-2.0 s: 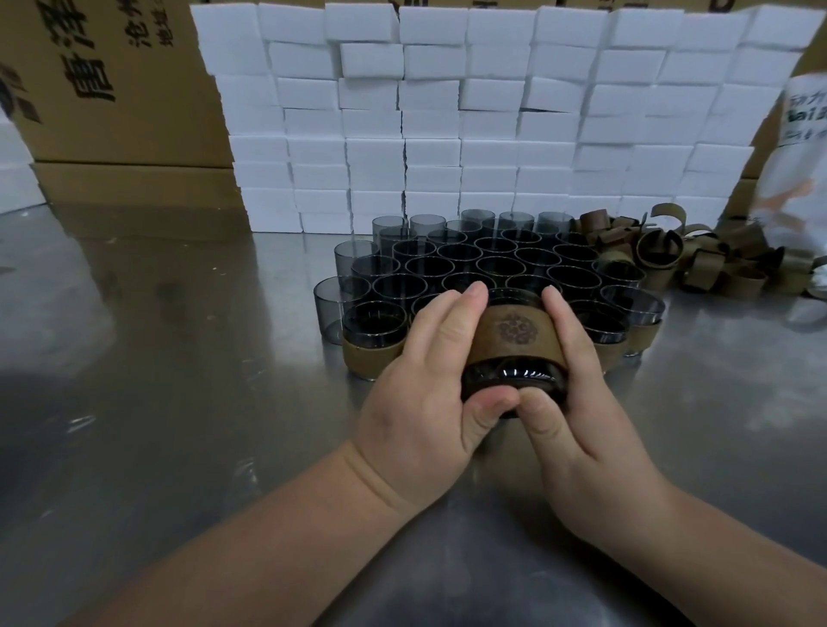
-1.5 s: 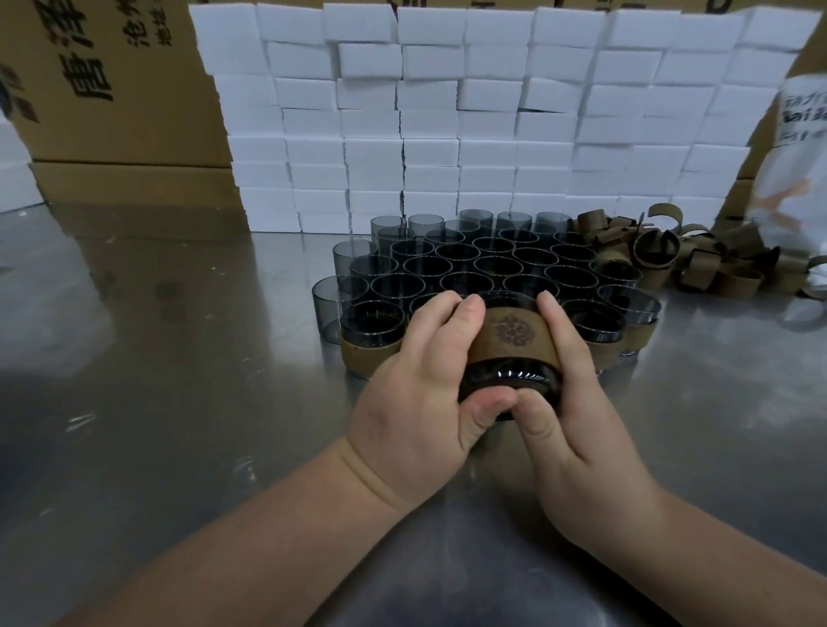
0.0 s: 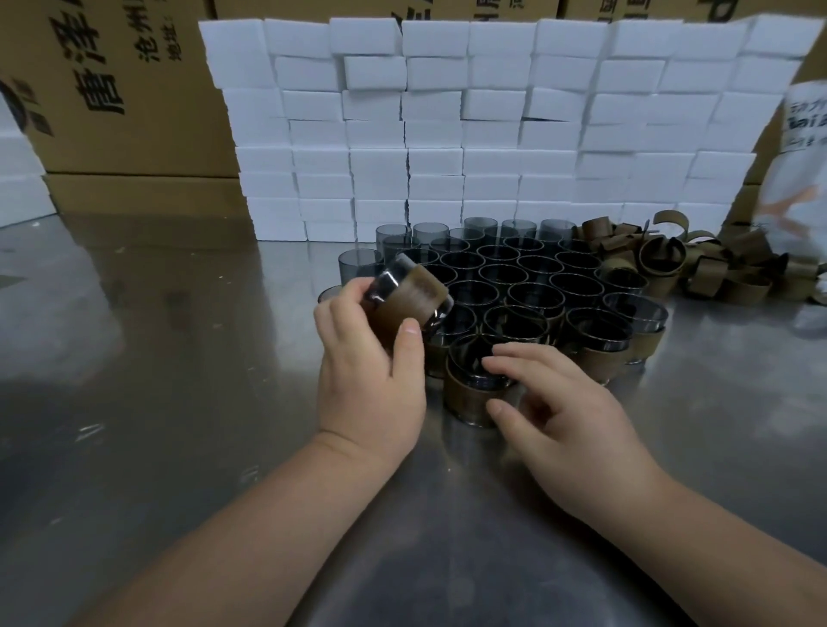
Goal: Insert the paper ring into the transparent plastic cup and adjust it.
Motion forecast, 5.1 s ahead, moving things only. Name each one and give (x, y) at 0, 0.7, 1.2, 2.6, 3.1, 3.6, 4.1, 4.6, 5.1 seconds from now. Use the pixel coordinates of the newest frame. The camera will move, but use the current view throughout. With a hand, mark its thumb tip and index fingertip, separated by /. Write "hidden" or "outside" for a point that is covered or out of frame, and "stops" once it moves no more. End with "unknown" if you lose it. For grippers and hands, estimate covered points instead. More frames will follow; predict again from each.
smoky transparent cup with brown paper band: (407, 301) (455, 338) (461, 356) (428, 383) stops
smoky transparent cup with brown paper band: (477, 383) (502, 372) (512, 371) (498, 363) (498, 364) (507, 369) stops
smoky transparent cup: (331, 301) (331, 301) (331, 301) (331, 301) (338, 314) (325, 333) (347, 311) (374, 320) (365, 291)
left hand: (415, 321)/(378, 281) (464, 359)/(442, 358) (473, 375)/(445, 385) (327, 332)/(332, 285) (360, 330)/(342, 288) (337, 322)/(316, 326) (346, 291)/(328, 292) (372, 300)/(352, 297) (374, 300)/(356, 307)
right hand: (482, 402)/(467, 362) (515, 372)/(501, 343) (515, 373)/(511, 334) (504, 380)/(503, 328) (493, 383)/(489, 334) (558, 404)/(506, 417) (569, 398)/(546, 411) (562, 330)/(565, 316) (700, 262)/(668, 234)

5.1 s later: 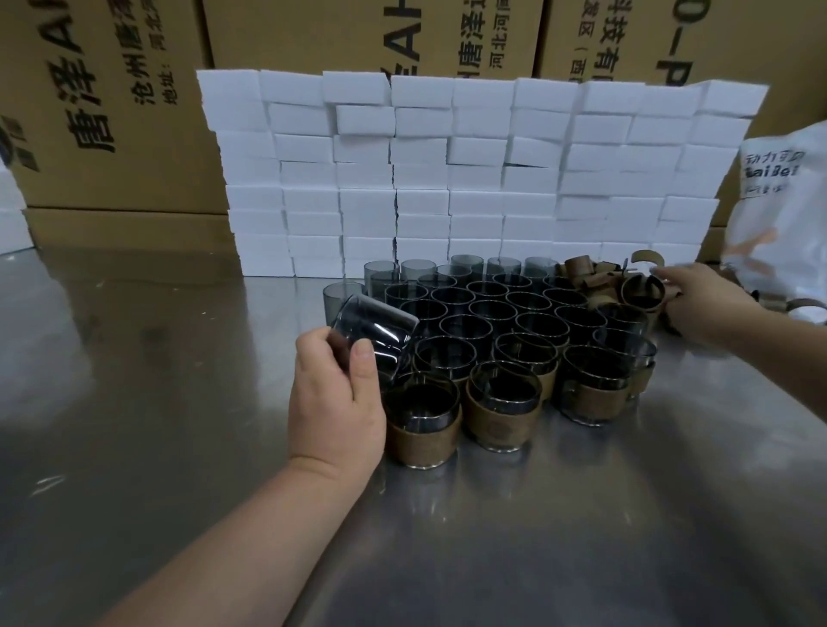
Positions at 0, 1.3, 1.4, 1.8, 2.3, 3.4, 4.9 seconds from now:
smoky transparent cup: (375, 337) (368, 334) (366, 338) (375, 345) (399, 360) (450, 387) (495, 373)
brown paper ring: hidden (616, 208) (603, 197) (542, 322) (509, 409) (504, 403) (493, 380)
left hand: (366, 337)/(347, 345) (363, 344)/(349, 347) (361, 340)/(346, 338) (366, 337)/(353, 332) (362, 345)/(370, 349) (420, 359)/(409, 325) (450, 381)/(443, 313)
right hand: (679, 299)/(647, 272) (607, 216)/(642, 216) (599, 191)/(621, 194) (545, 307)/(520, 329) (474, 389)/(485, 345) (484, 385)/(488, 334) (495, 424)/(478, 400)

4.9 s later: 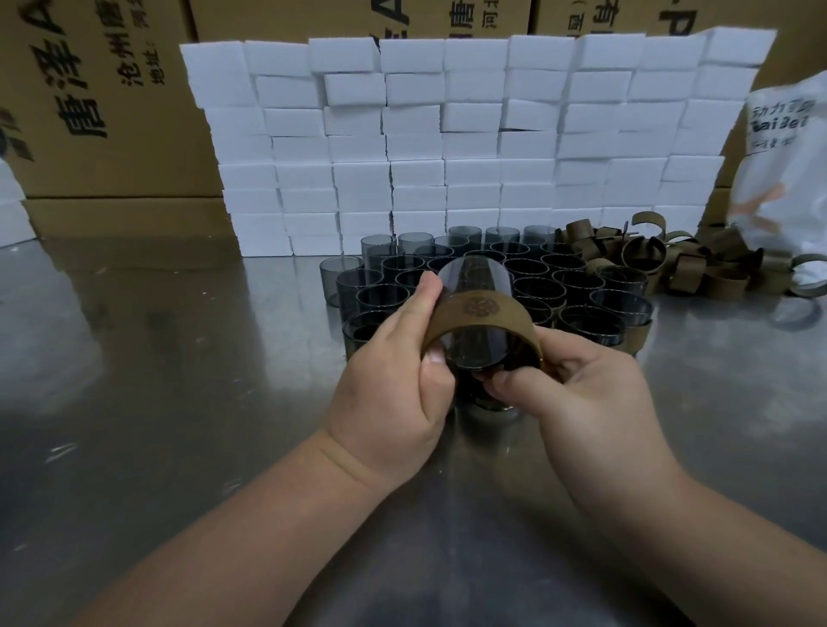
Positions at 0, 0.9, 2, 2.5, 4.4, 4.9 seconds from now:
smoky transparent cup: (476, 314) (479, 324) (467, 328) (433, 325) (444, 354) (445, 357)
brown paper ring: (482, 334) (486, 329) (472, 328) (437, 327) (443, 345) (443, 347)
left hand: (439, 334)/(433, 272) (435, 322)/(430, 285) (425, 299)/(413, 274) (376, 321)/(403, 268) (400, 320)/(416, 323) (398, 323)/(439, 318)
right hand: (485, 377)/(466, 352) (498, 378)/(476, 336) (472, 365)/(471, 329) (475, 349)/(481, 302) (495, 346)/(447, 308) (498, 347)/(448, 309)

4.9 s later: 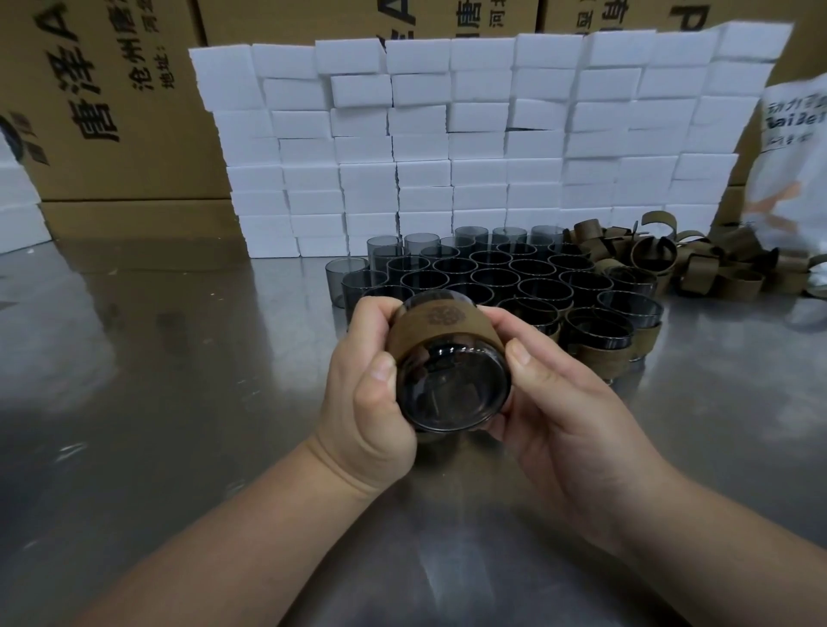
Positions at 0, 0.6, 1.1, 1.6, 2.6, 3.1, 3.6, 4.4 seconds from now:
smoky transparent cup: (447, 361) (448, 363) (380, 298) (294, 309) (321, 323) stops
brown paper ring: (446, 350) (445, 351) (383, 297) (312, 309) hidden hidden hidden hidden
left hand: (400, 327)/(441, 321) (417, 322)/(436, 314) (357, 301)/(339, 289) (299, 320)/(289, 312) (389, 322)/(385, 302) (387, 321)/(388, 308) (381, 322)/(397, 318) (373, 321)/(395, 334)
right hand: (501, 351)/(451, 312) (495, 354)/(450, 314) (518, 350)/(496, 300) (507, 365)/(479, 327) (628, 236)/(624, 218) (659, 244)/(636, 233) (655, 282)/(645, 231) (677, 249)/(670, 242)

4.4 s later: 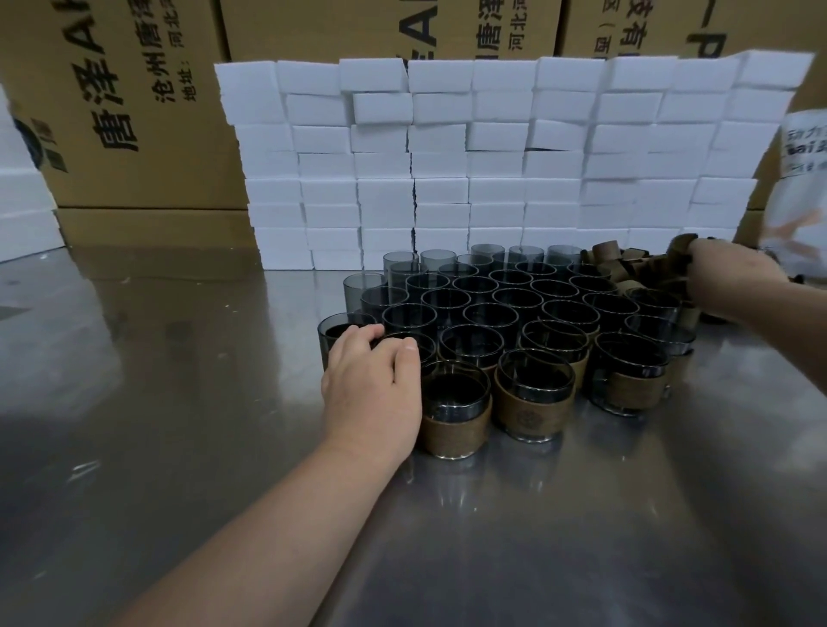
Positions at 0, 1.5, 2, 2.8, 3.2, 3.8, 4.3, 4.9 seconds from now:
brown paper ring: (685, 253) (529, 235) (485, 235) (471, 226) (523, 139) (469, 252) (516, 231) (471, 346)
smoky transparent cup: (491, 323) (491, 323) (491, 323) (487, 316) (484, 256) (432, 337) (422, 324) (436, 330)
left hand: (399, 341)/(418, 355) (394, 338)/(414, 359) (395, 337)/(413, 355) (398, 336)/(413, 349) (456, 348)/(406, 279) (484, 358)/(389, 270) (470, 344)/(384, 284) (453, 346)/(388, 288)
right hand: (703, 273)/(695, 265) (499, 310)/(501, 256) (491, 324)/(458, 247) (482, 306)/(439, 239) (487, 210)/(488, 119) (458, 285)/(479, 245) (504, 262)/(571, 238) (481, 324)/(458, 285)

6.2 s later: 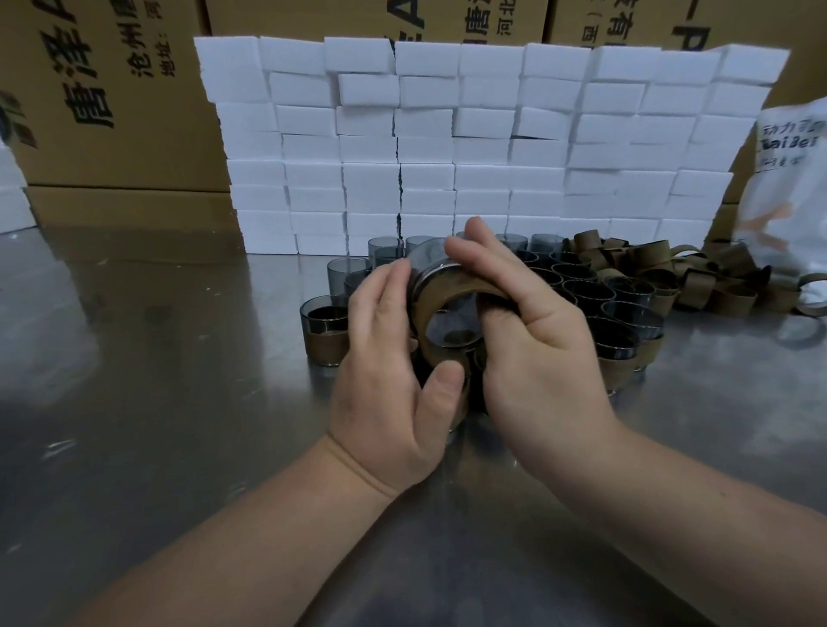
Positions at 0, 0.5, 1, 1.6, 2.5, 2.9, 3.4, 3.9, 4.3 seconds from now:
brown paper ring: (461, 318) (430, 305) (424, 296) (425, 285) (431, 282) (425, 291) (419, 302) (455, 342) (450, 364)
smoky transparent cup: (448, 292) (431, 285) (439, 276) (429, 276) (430, 289) (425, 298) (420, 312) (455, 335) (450, 349)
left hand: (455, 316)/(404, 266) (394, 311)/(383, 251) (383, 300)/(383, 250) (376, 282)/(391, 249) (379, 272)/(395, 291) (373, 268)/(370, 251) (347, 281)/(390, 257) (422, 338)/(443, 264) (423, 343)/(438, 309)
right hand: (476, 307)/(436, 245) (415, 341)/(433, 236) (414, 357)/(451, 232) (432, 332)/(455, 244) (439, 323)/(448, 261) (433, 326)/(452, 263) (449, 295)/(436, 248) (486, 281)/(448, 314) (489, 288)/(459, 336)

